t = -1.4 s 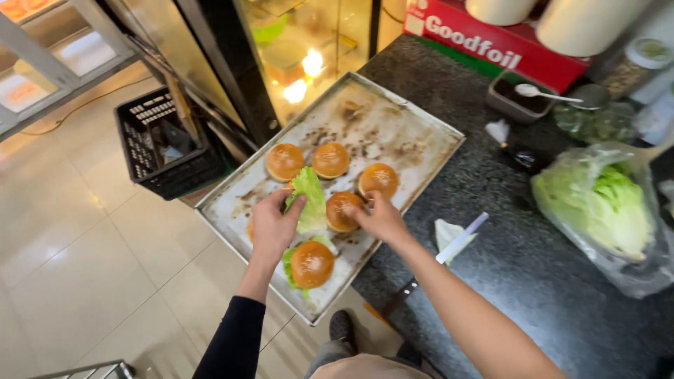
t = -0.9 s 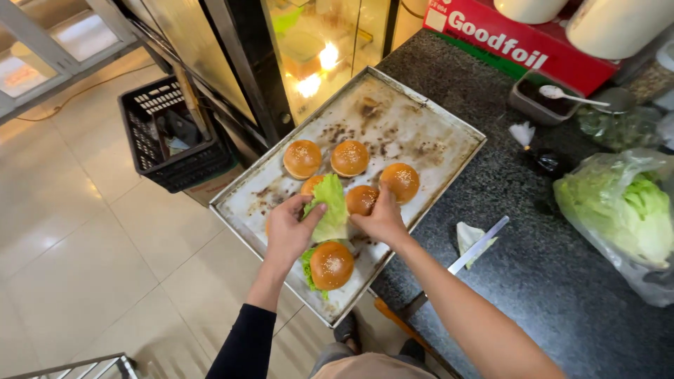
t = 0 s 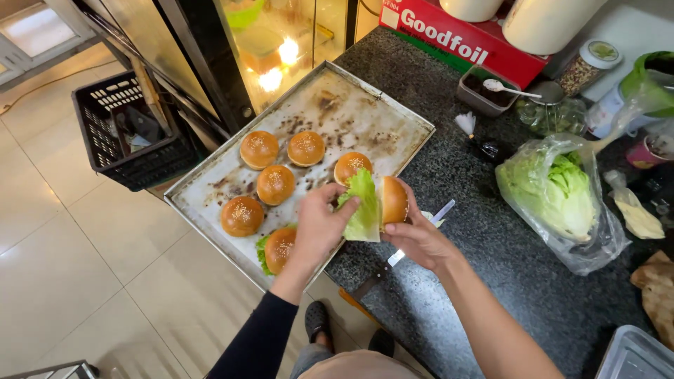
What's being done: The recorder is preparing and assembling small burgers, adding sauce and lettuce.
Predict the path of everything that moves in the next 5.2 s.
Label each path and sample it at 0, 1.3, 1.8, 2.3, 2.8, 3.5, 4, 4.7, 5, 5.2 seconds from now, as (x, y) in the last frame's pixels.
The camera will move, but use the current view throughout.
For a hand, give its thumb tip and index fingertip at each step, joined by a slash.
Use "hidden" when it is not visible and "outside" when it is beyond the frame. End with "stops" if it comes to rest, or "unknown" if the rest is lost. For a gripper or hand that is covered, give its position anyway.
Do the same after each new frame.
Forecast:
sesame burger bun: (393, 202) (341, 206) (312, 208) stops
small lettuce leaf: (361, 205) (322, 207) (299, 209) (298, 198) stops
left hand: (356, 201)/(347, 194) (288, 194)/(286, 181) (255, 202)/(250, 188) (390, 190)/(389, 177) (599, 229)/(601, 217) (583, 213)/(584, 202) (555, 176)/(561, 153) (549, 177)/(537, 166) (572, 177)/(568, 160) (585, 198)/(586, 181)
right hand: (386, 228)/(389, 178) (341, 215)/(352, 170) (304, 209)/(332, 190) (430, 210)/(442, 194) (587, 238)/(591, 227) (582, 232)/(592, 229) (589, 242)/(604, 222) (592, 248)/(602, 224) (589, 246)/(604, 223) (587, 239)/(604, 223)

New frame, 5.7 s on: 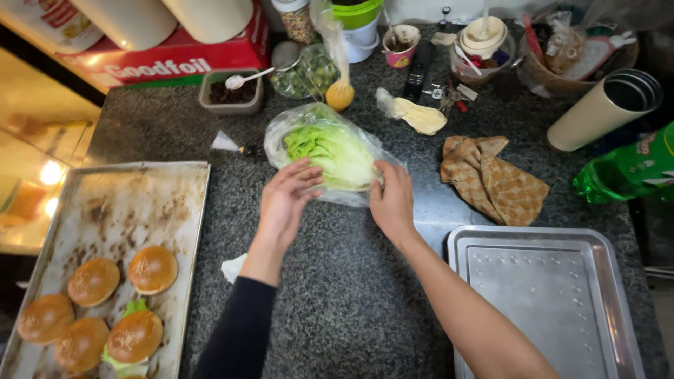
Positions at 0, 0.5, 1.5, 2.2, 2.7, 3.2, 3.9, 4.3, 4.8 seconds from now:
left hand: (303, 178)/(307, 159) (216, 283)/(201, 249) (273, 267)/(275, 230) (464, 195)/(473, 175) (395, 181)/(394, 167) (346, 189)/(334, 165) (355, 194)/(341, 164) (346, 192)/(337, 168) (340, 185)/(335, 166)
right hand: (375, 183)/(377, 165) (283, 250)/(276, 238) (330, 230)/(326, 212) (501, 166)/(499, 159) (451, 164)/(457, 154) (375, 181)/(382, 173) (382, 173)/(385, 169) (375, 177)/(380, 166) (374, 154)/(378, 150)

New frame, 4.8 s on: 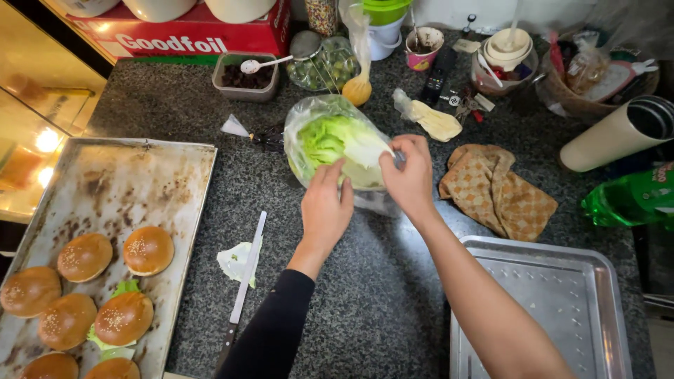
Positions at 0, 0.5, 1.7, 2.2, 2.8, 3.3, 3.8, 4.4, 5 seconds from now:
lettuce head in clear plastic bag: (332, 147) (343, 155) stops
large lettuce leaf: (365, 145) (348, 179) (305, 290) (309, 291) (309, 281) (308, 287) (311, 284) (324, 286) (327, 301)
long knife with dark handle: (244, 290) (244, 290) (244, 290) (244, 290) (245, 292) (292, 333) (301, 314) (296, 341) (253, 334)
left hand: (350, 181)/(346, 161) (335, 166)/(330, 145) (292, 295)/(293, 279) (318, 294)/(316, 294) (229, 357)/(215, 337) outside (285, 373)/(280, 373) outside outside
right hand: (387, 153)/(391, 150) (363, 131)/(368, 130) (319, 285)/(304, 272) (318, 277)/(317, 270) (309, 309)/(305, 283) (307, 310)/(306, 275) (308, 308)/(307, 272) (305, 309)/(306, 271) (336, 278)/(358, 258)

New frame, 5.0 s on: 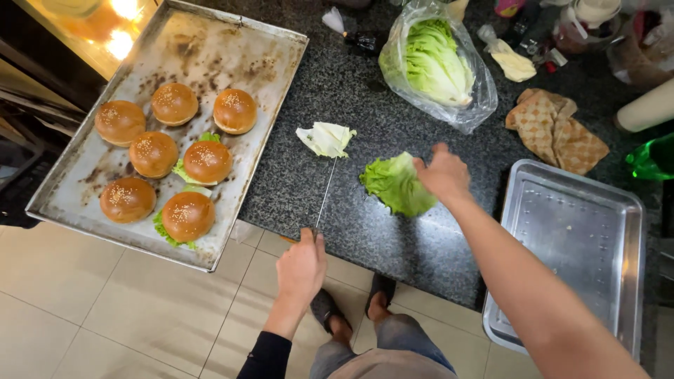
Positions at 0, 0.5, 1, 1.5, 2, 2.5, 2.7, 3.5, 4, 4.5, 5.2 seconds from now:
long knife with dark handle: (323, 202) (343, 197) (362, 194) (368, 190) (363, 202) (340, 224) (342, 216) (362, 216) (359, 214) (339, 213) (398, 200)
left hand: (321, 236)/(310, 242) (337, 238)/(327, 244) (356, 235)/(347, 240) (352, 239)/(342, 243) (348, 257)/(338, 258) (331, 268)/(323, 268) (336, 252)/(326, 256) (355, 257)/(346, 261) (351, 261)/(342, 263) (338, 250)/(327, 254) (351, 244)/(340, 250)
right hand: (416, 161)/(437, 150) (384, 192)/(381, 167) (384, 191)/(385, 165) (386, 190)/(381, 170) (383, 189)/(380, 171) (382, 189)/(380, 169) (390, 177)/(390, 159) (384, 198)/(381, 182) (381, 197)/(379, 181) (382, 200)/(378, 183) (408, 179)/(413, 172)

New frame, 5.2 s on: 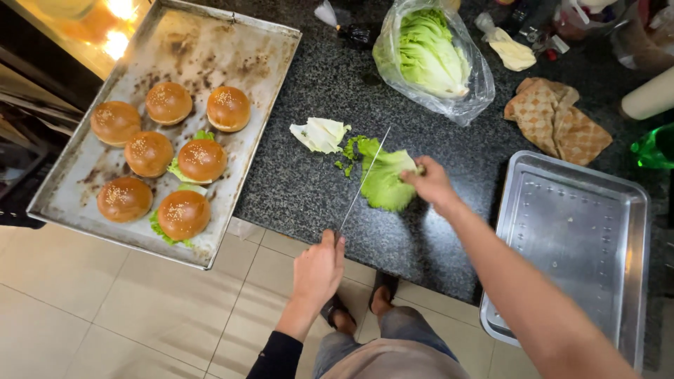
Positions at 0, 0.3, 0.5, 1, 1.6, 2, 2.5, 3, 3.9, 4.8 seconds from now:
large lettuce leaf: (386, 177) (385, 175) (385, 172) (385, 169) (384, 168) (384, 169) (380, 167) (374, 168) (365, 152) (350, 134)
long knife with dark handle: (358, 195) (366, 202) (376, 198) (379, 201) (378, 201) (379, 199) (370, 222) (346, 243) (290, 159) (281, 168)
cut lettuce leaf half: hidden hidden hidden hidden hidden hidden hidden (408, 169) (424, 175) (424, 175)
left hand: (342, 239)/(331, 246) (355, 241)/(344, 245) (362, 240)/(351, 245) (366, 243)/(355, 245) (364, 242)/(354, 246) (365, 238)/(355, 241) (352, 271)/(343, 268) (317, 290)/(308, 284) (297, 189)/(279, 178) (353, 125)/(344, 123)
right hand: (401, 173)/(408, 166) (409, 155)/(419, 136) (396, 190)/(397, 175) (394, 196)/(395, 178) (393, 195)/(396, 178) (393, 194)/(394, 178) (392, 193)/(393, 177) (390, 195)/(392, 179) (382, 138)/(388, 138) (363, 126)/(351, 99)

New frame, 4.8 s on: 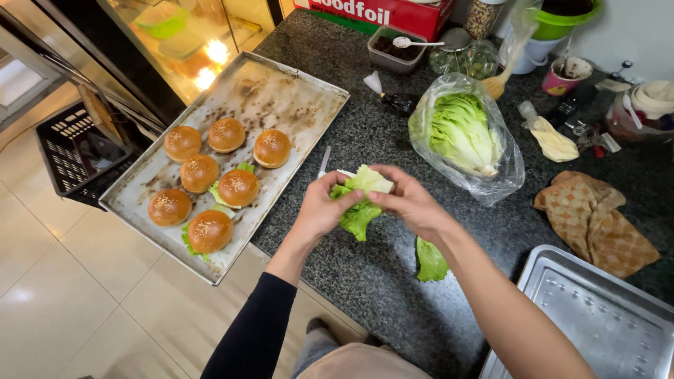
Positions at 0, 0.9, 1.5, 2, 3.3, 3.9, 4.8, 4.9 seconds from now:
large lettuce leaf: (360, 200) (251, 152) (192, 154) (208, 141) (289, 144) (301, 162) (329, 171) (332, 174)
left hand: (362, 194)/(355, 190) (246, 147)/(241, 137) (178, 144)/(178, 143) (193, 132)/(188, 132) (273, 124)/(268, 120) (297, 153)/(300, 152) (297, 136)/(322, 154) (321, 162)/(331, 167)
right hand: (370, 197)/(368, 170) (294, 151)/(297, 140) (251, 160)/(283, 123) (246, 131)/(244, 141) (318, 149)/(308, 158) (304, 156)/(300, 128) (334, 157)/(342, 145) (337, 162)/(345, 147)

